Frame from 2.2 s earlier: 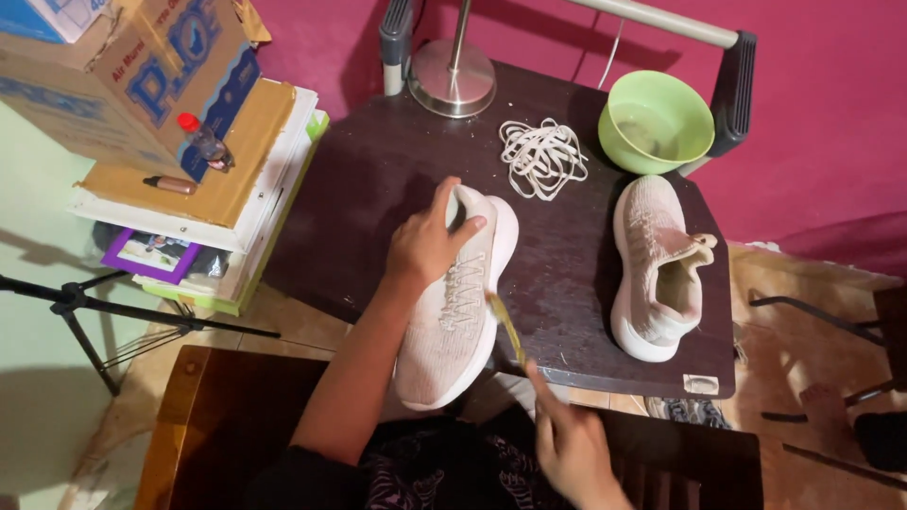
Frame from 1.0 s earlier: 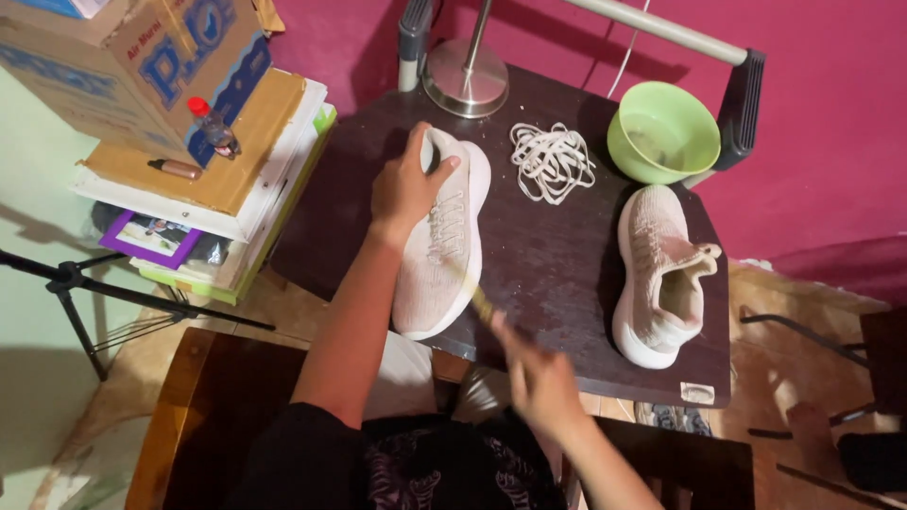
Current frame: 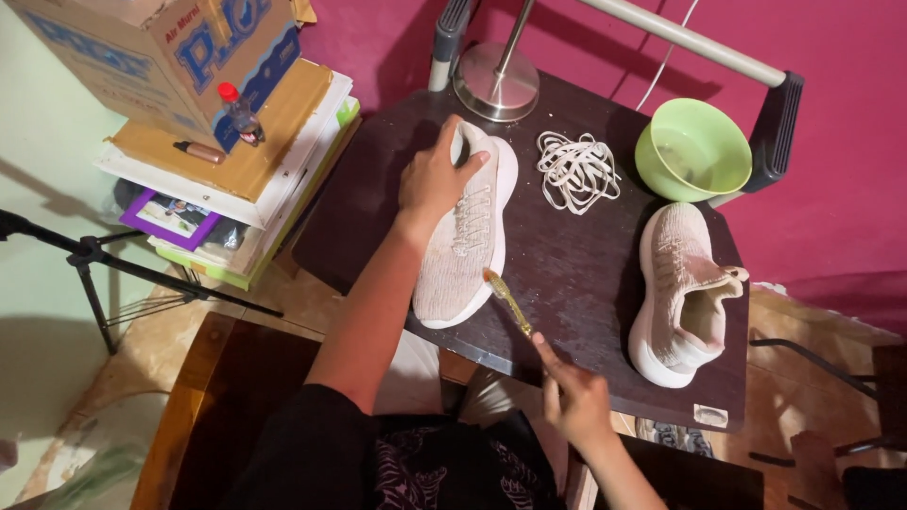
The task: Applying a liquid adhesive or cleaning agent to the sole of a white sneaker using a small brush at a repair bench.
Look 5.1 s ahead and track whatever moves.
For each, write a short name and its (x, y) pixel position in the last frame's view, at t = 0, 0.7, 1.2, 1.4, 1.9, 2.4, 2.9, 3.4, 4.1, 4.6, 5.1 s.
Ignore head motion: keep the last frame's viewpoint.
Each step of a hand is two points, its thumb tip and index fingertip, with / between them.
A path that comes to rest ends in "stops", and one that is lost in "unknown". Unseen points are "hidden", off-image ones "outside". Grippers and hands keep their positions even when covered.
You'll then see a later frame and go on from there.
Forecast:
white knit sneaker: (465, 229) (463, 229) (464, 228) (467, 233) (485, 248) (483, 252) (482, 251) (481, 252) (484, 253) (484, 253) (451, 244)
yellow toothbrush: (517, 313) (511, 317) (495, 324) (474, 346) (481, 363) (486, 355) (481, 341) (503, 351) (469, 349) (474, 350) (537, 343)
left hand: (484, 154)/(457, 118) (483, 157)/(457, 119) (484, 157)/(458, 120) (488, 161)/(462, 120) (516, 179)/(499, 134) (516, 181)/(498, 135) (515, 181)/(498, 134) (513, 181)/(497, 135) (514, 180)/(499, 135) (514, 182)/(498, 135) (478, 190)/(448, 147)
right hand: (550, 370)/(541, 341) (554, 368)/(538, 337) (546, 370)/(523, 342) (529, 393)/(504, 367) (528, 406)/(504, 385) (547, 376)/(514, 371) (536, 360)/(511, 363) (560, 371)/(530, 361) (520, 362)/(488, 358) (530, 362)/(497, 357) (571, 381)/(559, 358)

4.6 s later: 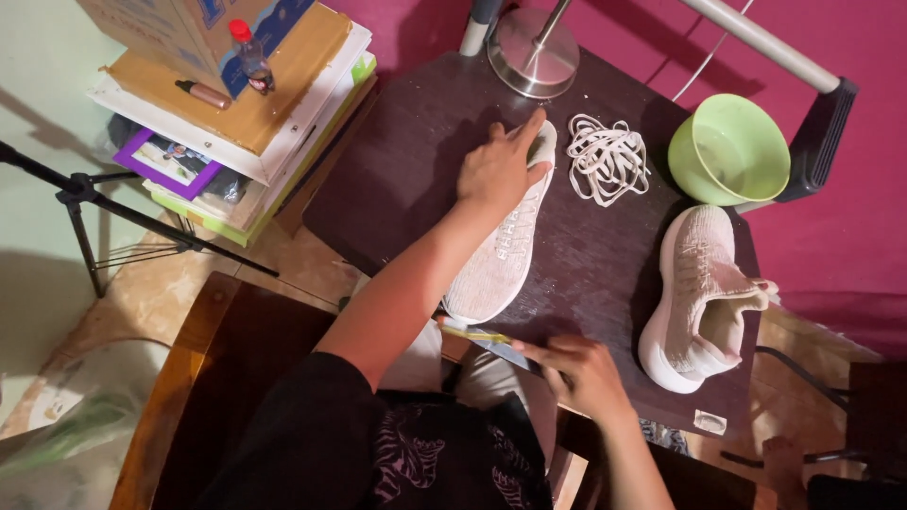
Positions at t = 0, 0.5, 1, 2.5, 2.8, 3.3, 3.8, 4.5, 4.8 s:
white knit sneaker: (507, 237) (476, 224) (468, 248) (468, 241) (476, 250) (518, 223) (478, 211) (477, 201) (506, 205)
yellow toothbrush: (490, 337) (553, 335) (514, 341) (603, 263) (634, 253) (650, 257) (765, 239) (777, 227) (779, 191)
left hand: (549, 165)/(539, 112) (513, 170)/(483, 119) (504, 190)/(470, 139) (487, 197)/(483, 122) (497, 212)/(499, 126) (491, 206)/(496, 102) (354, 218)/(409, 116) (427, 80)/(454, 81) (428, 86)/(500, 54)
right hand: (546, 354)/(515, 347) (585, 378)/(574, 353) (570, 385)/(543, 366) (622, 314)/(611, 301) (658, 308)/(639, 307) (647, 322)/(664, 281) (775, 297)/(772, 271) (792, 277)/(785, 252) (803, 215)/(785, 207)

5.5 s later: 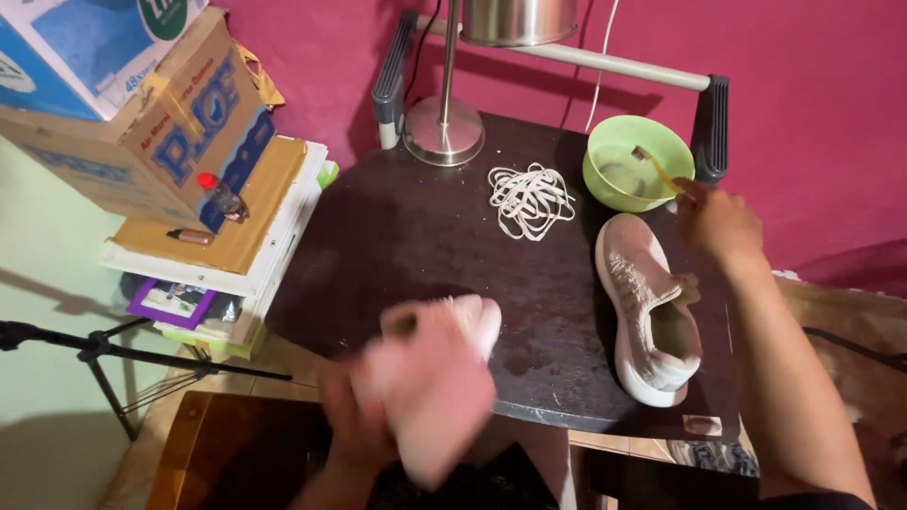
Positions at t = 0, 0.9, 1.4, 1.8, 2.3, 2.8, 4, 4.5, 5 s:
white knit sneaker: (432, 380) (447, 233) (449, 221) (455, 217) (421, 227) (410, 241) (415, 242) (407, 248) (401, 249)
yellow toothbrush: (665, 176) (689, 219) (509, 284) (509, 294) (510, 297) (507, 309) (487, 303) (509, 314) (506, 310)
left hand: (378, 381)/(393, 387) (384, 154)/(412, 136) (403, 111)/(429, 112) (413, 104)/(431, 111) (346, 128)/(393, 132) (328, 149)/(375, 148) (345, 144)/(384, 141) (326, 159)/(373, 151) (311, 165)/(356, 157)
right hand: (688, 196)/(674, 180) (711, 262)/(704, 225) (545, 302)/(525, 289) (556, 305)/(532, 294) (545, 309)/(526, 298) (553, 305)/(526, 296) (534, 310)/(506, 298) (553, 312)/(528, 304) (548, 309)/(521, 298)

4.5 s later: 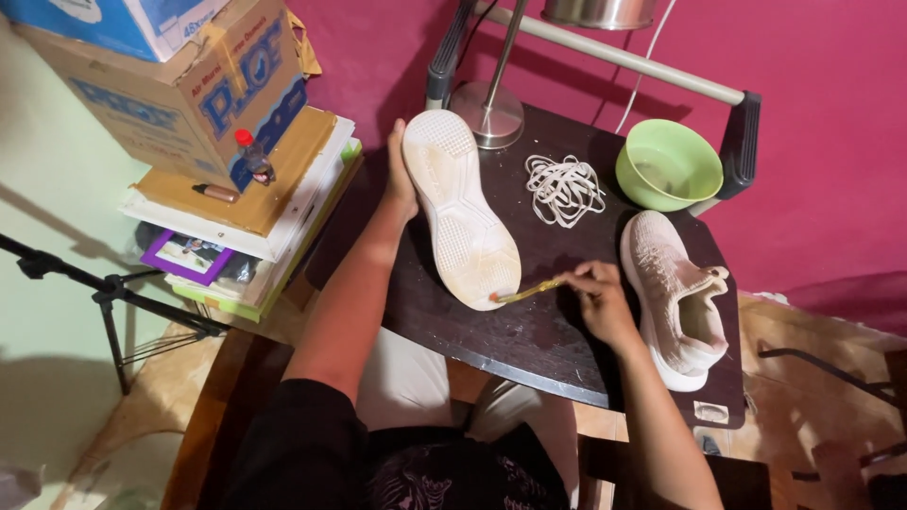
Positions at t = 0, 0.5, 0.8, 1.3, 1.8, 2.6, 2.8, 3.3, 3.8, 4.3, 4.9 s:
white knit sneaker: (458, 210) (448, 213) (453, 212) (452, 212) (460, 214) (467, 216) (471, 218) (470, 219) (476, 220) (486, 219) (496, 220)
yellow toothbrush: (540, 288) (537, 284) (531, 260) (570, 247) (507, 279) (556, 259) (522, 282) (573, 254) (515, 293) (526, 300) (530, 305)
left hand: (402, 111)/(436, 114) (381, 117)/(414, 120) (393, 116)/(431, 117) (390, 118)/(428, 117) (401, 118)/(440, 118) (409, 121)/(453, 123) (414, 124)/(452, 126) (412, 125)/(452, 125) (422, 125)/(456, 123) (442, 123)/(473, 125) (449, 128)/(479, 141)
right hand: (582, 290)/(561, 279) (577, 287)/(554, 273) (577, 267)/(555, 251) (605, 275)/(591, 251) (553, 284)/(533, 279) (599, 275)/(580, 262) (567, 281)/(543, 277) (609, 277)/(592, 261) (561, 299)/(541, 292) (568, 308)/(549, 300) (570, 310)/(549, 301)

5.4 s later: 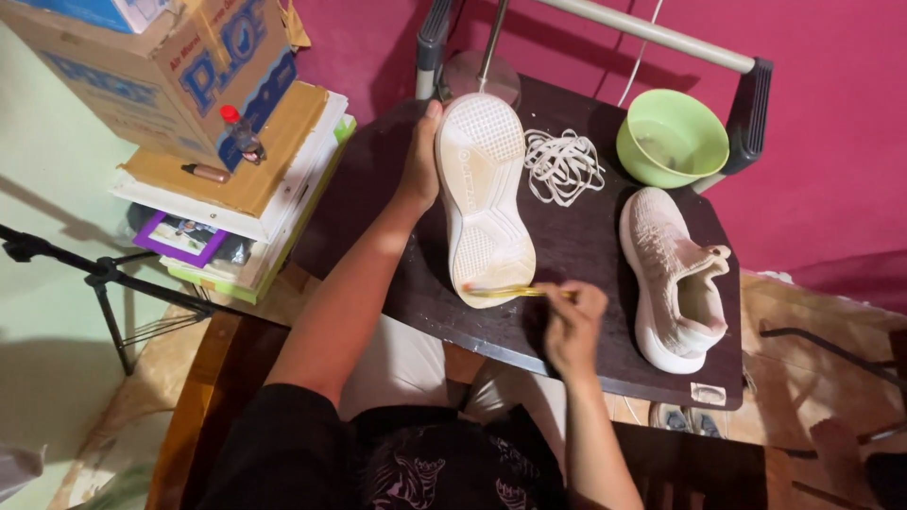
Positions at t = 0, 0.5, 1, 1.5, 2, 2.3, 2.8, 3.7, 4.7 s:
white knit sneaker: (485, 201) (481, 200) (470, 205) (465, 205) (449, 210) (445, 209) (434, 216) (402, 337) (494, 267)
yellow toothbrush: (519, 292) (545, 280) (564, 261) (528, 286) (543, 273) (540, 256) (570, 240) (588, 331) (704, 374)
left hand: (438, 98)/(474, 101) (427, 104)/(463, 107) (418, 100)/(463, 107) (405, 101)/(450, 107) (376, 111)/(418, 109) (368, 116)/(409, 111) (345, 135)/(386, 123) (331, 363)/(329, 300) (430, 318)/(414, 288)
right hand: (559, 298)/(538, 289) (581, 300)/(566, 285) (593, 281)/(581, 264) (564, 289)/(548, 283) (580, 278)/(561, 269) (578, 271)/(558, 255) (600, 272)/(591, 249) (588, 363)/(579, 341) (657, 386)/(664, 380)

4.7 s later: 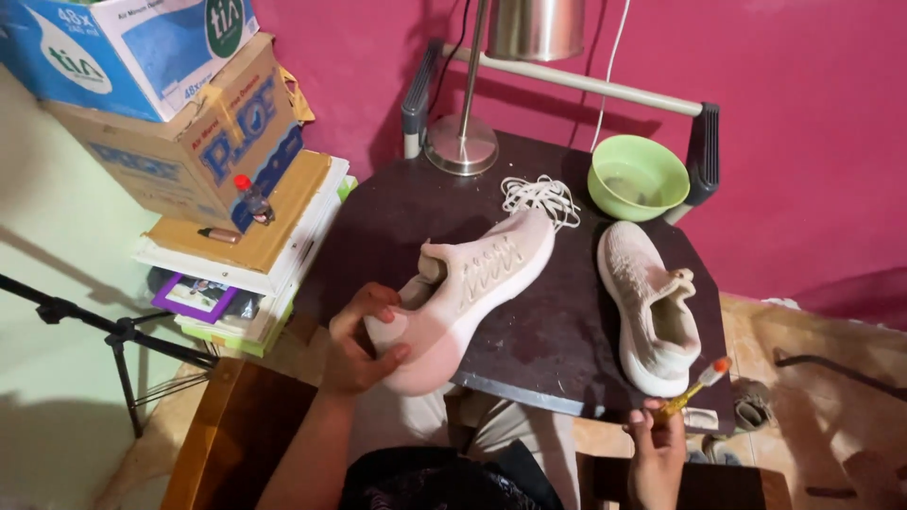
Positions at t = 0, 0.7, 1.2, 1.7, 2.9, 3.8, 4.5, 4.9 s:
white knit sneaker: (461, 297) (456, 272) (440, 269) (436, 270) (493, 294) (492, 306) (494, 311) (503, 294)
yellow toothbrush: (683, 397) (612, 353) (671, 214) (663, 183) (673, 189) (675, 248) (580, 303) (566, 302)
left hand: (404, 346)/(389, 320) (431, 336)/(419, 317) (459, 334)/(448, 319) (455, 336)/(442, 319) (453, 306)/(504, 299) (509, 294)/(515, 284) (444, 367)/(443, 289) (453, 348)/(451, 288)
right hand: (641, 412)/(647, 406) (584, 388)/(590, 381) (717, 262)/(696, 231) (689, 200)/(681, 200) (707, 203)/(696, 200) (738, 262)/(733, 265) (621, 296)/(636, 278) (578, 300)/(587, 283)

